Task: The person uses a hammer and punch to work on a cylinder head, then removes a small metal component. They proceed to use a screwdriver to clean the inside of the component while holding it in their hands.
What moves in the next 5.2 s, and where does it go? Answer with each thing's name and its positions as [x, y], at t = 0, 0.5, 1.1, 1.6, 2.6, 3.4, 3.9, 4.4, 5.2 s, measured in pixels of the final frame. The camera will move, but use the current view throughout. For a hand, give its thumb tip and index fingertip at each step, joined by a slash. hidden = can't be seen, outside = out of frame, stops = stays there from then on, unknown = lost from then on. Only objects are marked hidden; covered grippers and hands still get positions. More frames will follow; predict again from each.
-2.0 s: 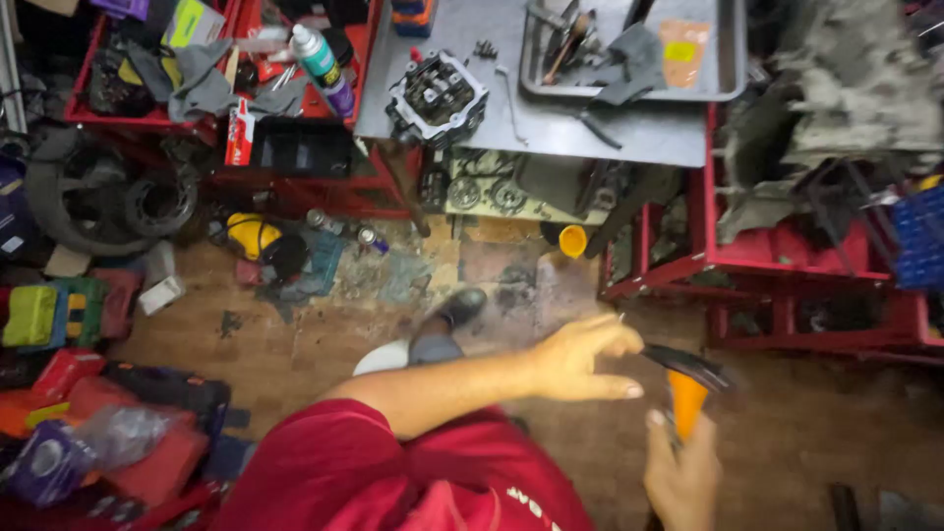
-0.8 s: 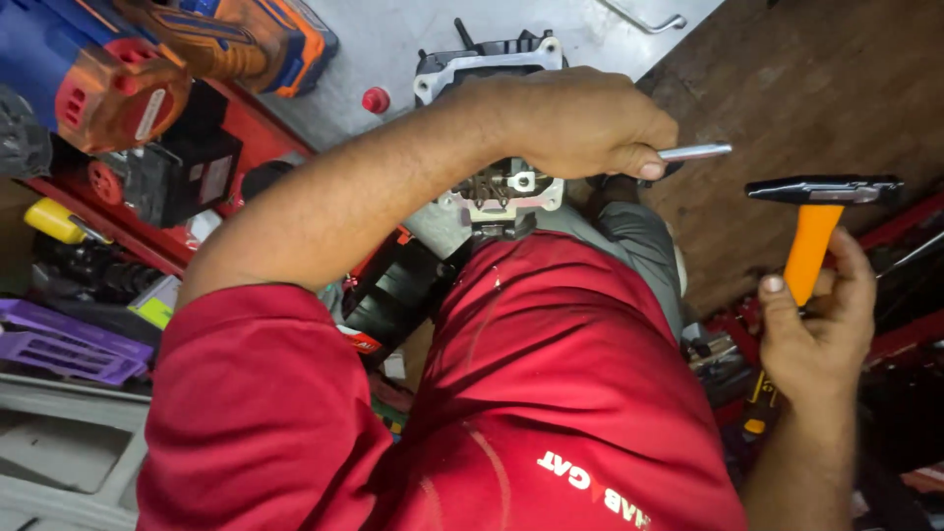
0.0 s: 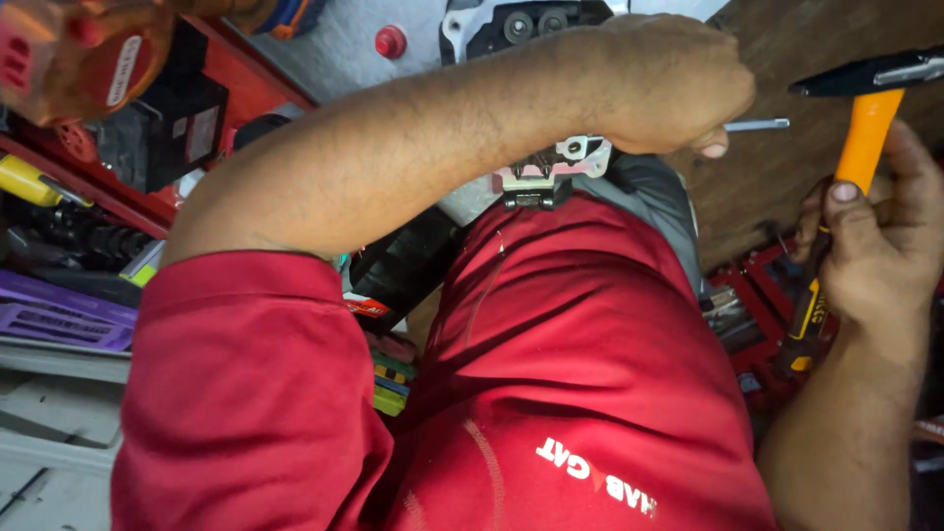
orange-handled hammer: [857, 165] [822, 180] [835, 178] [825, 192] [833, 200] [808, 208] [810, 207] [798, 210] [794, 206]
steel punch: [749, 125] [738, 124] [739, 121] [732, 126] [734, 136] [731, 144] [725, 147] [731, 146] [718, 150]
left hand: [716, 155]/[698, 117] [712, 169]/[694, 129] [702, 168]/[682, 130] [699, 165]/[676, 125] [705, 167]/[672, 129] [703, 171]/[671, 133] [700, 175]/[670, 136] [692, 176]/[664, 136] [685, 177]/[660, 138]
right hand: [837, 182]/[888, 129] [806, 196]/[844, 137] [815, 192]/[862, 139] [804, 204]/[856, 162] [837, 207]/[833, 186] [811, 217]/[806, 192] [812, 218]/[814, 195] [813, 218]/[811, 187] [804, 217]/[802, 188]

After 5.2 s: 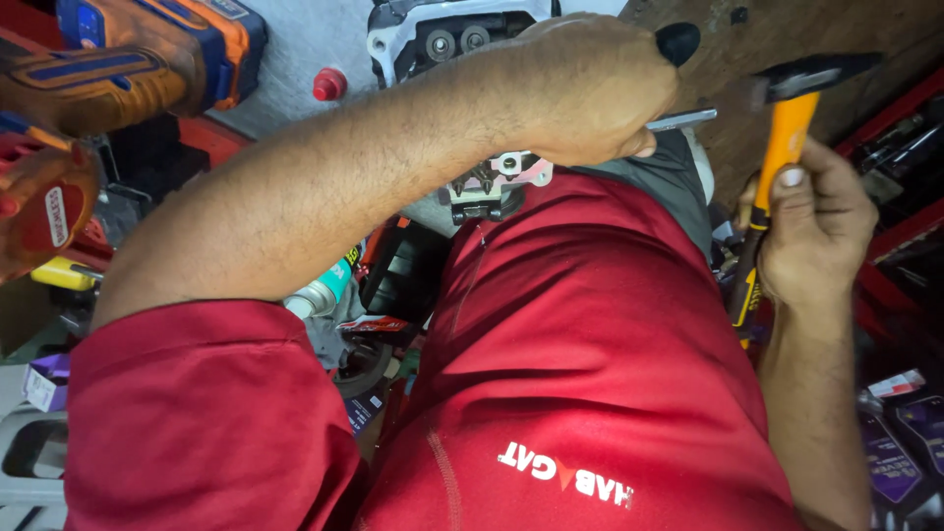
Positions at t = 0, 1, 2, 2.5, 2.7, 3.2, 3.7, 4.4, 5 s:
orange-handled hammer: [779, 155] [772, 166] outside outside outside outside stops
steel punch: [677, 119] [670, 128] [339, 190] [402, 205] [423, 210] [471, 221] [471, 233] [476, 224] [478, 221]
cylinder head: [465, 91] [465, 91] [465, 91] [465, 91] [465, 91] [465, 91] [477, 108] stops
left hand: [648, 154]/[615, 117] [633, 159]/[614, 130] [391, 203]/[390, 207] [470, 206]/[464, 204] [463, 215]/[461, 211] [472, 215]/[458, 208] [473, 214]/[452, 210] [476, 208]/[457, 206] [480, 206]/[459, 201]
right hand: [788, 168]/[784, 134] [770, 180]/[767, 146] outside outside [546, 6]/outside [518, 163]/[497, 140] stops

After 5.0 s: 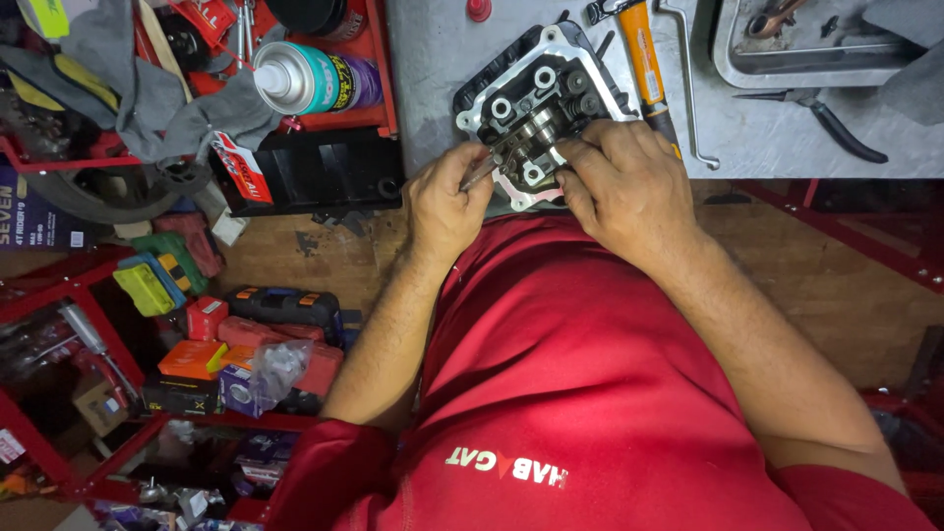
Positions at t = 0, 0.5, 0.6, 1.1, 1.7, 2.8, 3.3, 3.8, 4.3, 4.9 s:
steel punch: [478, 173] [498, 188] [500, 191] [485, 195] [492, 193] [496, 191] [485, 187] [479, 179] [470, 171] [469, 167]
left hand: [488, 167]/[484, 150] [507, 181]/[499, 171] [507, 180]/[505, 171] [502, 182]/[493, 171] [507, 173]/[499, 168] [507, 182]/[505, 168] [497, 180]/[488, 164] [491, 160]/[486, 153] stops
right hand: [561, 167]/[563, 146] [562, 167]/[565, 147] [563, 167]/[567, 148] [564, 168]/[569, 154] [568, 163]/[572, 148] [566, 166]/[567, 148] [565, 164]/[568, 148] [566, 165]/[571, 149] [563, 174]/[579, 164] [562, 178]/[573, 172]

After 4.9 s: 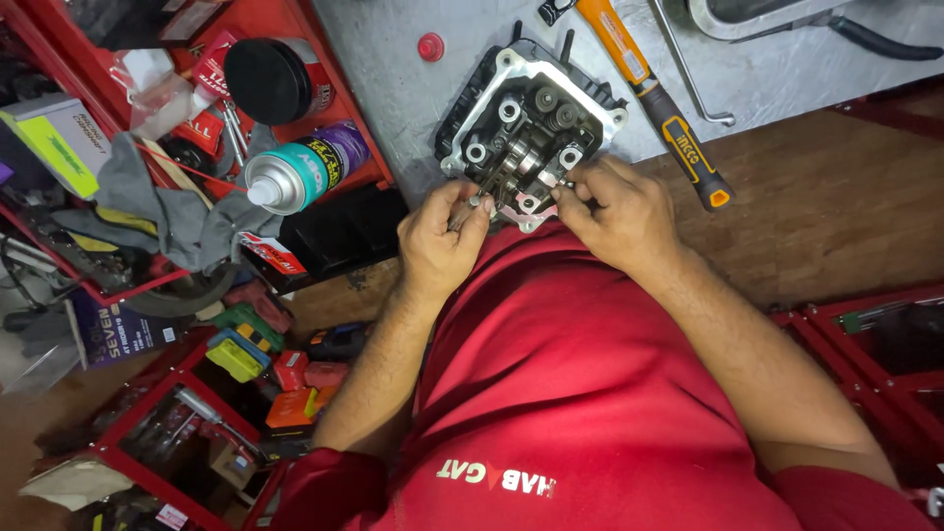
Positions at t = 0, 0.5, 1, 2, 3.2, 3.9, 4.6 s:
steel punch: [463, 212] [462, 210] [459, 210] [464, 216] [589, 183] [550, 181] [540, 174]
small steel shaft pin: [565, 183] [567, 185] [564, 184] [568, 188] [660, 176] [602, 162] [596, 163]
left hand: [486, 200]/[473, 189] [484, 199]/[471, 189] [484, 198]/[471, 188] [480, 198]/[473, 196] [624, 196]/[680, 126] [553, 196]/[558, 141] [559, 193]/[578, 135]
right hand: [560, 190]/[570, 181] [559, 191]/[571, 185] [561, 185]/[575, 189] [556, 189]/[571, 184] [647, 194]/[667, 169] [626, 170]/[622, 164] [600, 178]/[609, 169]

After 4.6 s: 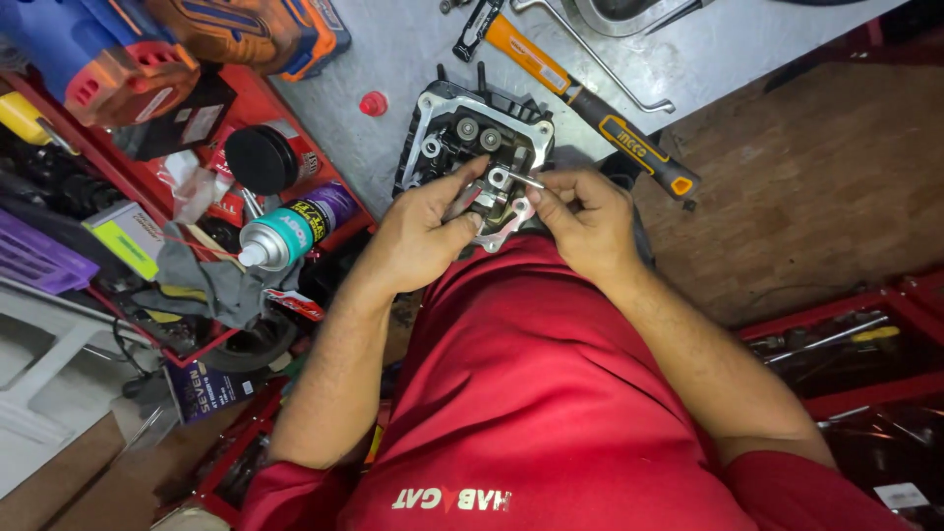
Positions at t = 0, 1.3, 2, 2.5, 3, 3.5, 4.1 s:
steel punch: [463, 202] [463, 204] [463, 199] [650, 80] hidden hidden hidden
left hand: [483, 216]/[495, 159] [470, 217]/[490, 158] [452, 217]/[482, 165] [672, 104]/[678, 51] [498, 7]/outside [495, 22]/outside [429, 27]/outside
right hand: [532, 193]/[540, 183] [525, 181]/[525, 183] [533, 187]/[537, 192] [659, 127]/[637, 134] outside outside outside

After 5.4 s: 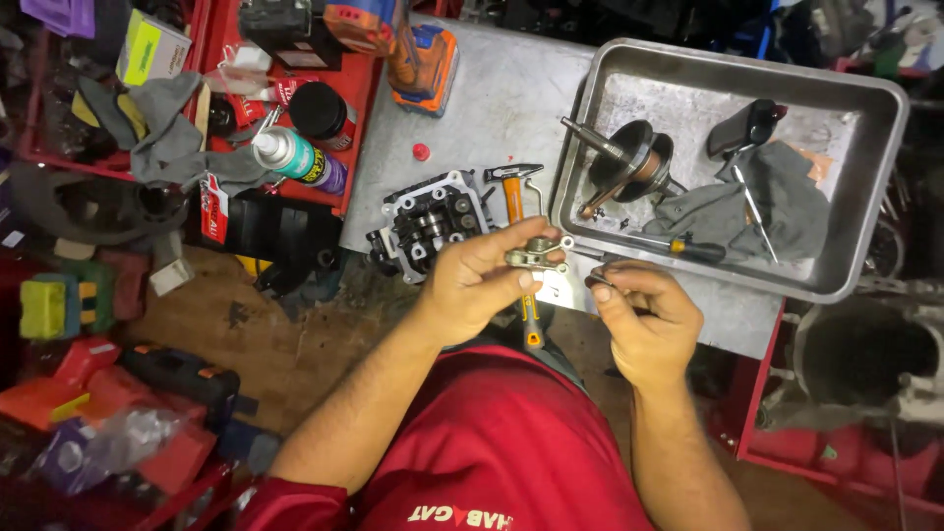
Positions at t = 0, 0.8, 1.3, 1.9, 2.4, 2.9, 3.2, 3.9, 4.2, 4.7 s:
steel punch: hidden hidden hidden [653, 273] [687, 284] hidden hidden hidden hidden hidden
metal rocker arm: [540, 255] [444, 348] [455, 356] [634, 306] [681, 314] [707, 330] [722, 340] [747, 341] [751, 344] [756, 346]
left hand: [537, 284]/[541, 224] [411, 383]/[408, 327] [410, 381]/[413, 354] [625, 319]/[655, 249] [690, 338]/[712, 264] [713, 346]/[743, 290] [721, 356]/[759, 299] [746, 353]/[787, 306] [745, 359]/[782, 313] [755, 370]/[788, 313]
right hand: [598, 294]/[615, 281] [448, 370]/[465, 359] [497, 366]/[495, 355] [669, 307]/[652, 305] [727, 300]/[711, 335] [762, 315]/[744, 359] [780, 340]/[757, 362] [823, 341]/[804, 362] [831, 336]/[803, 364] [819, 340]/[799, 365]

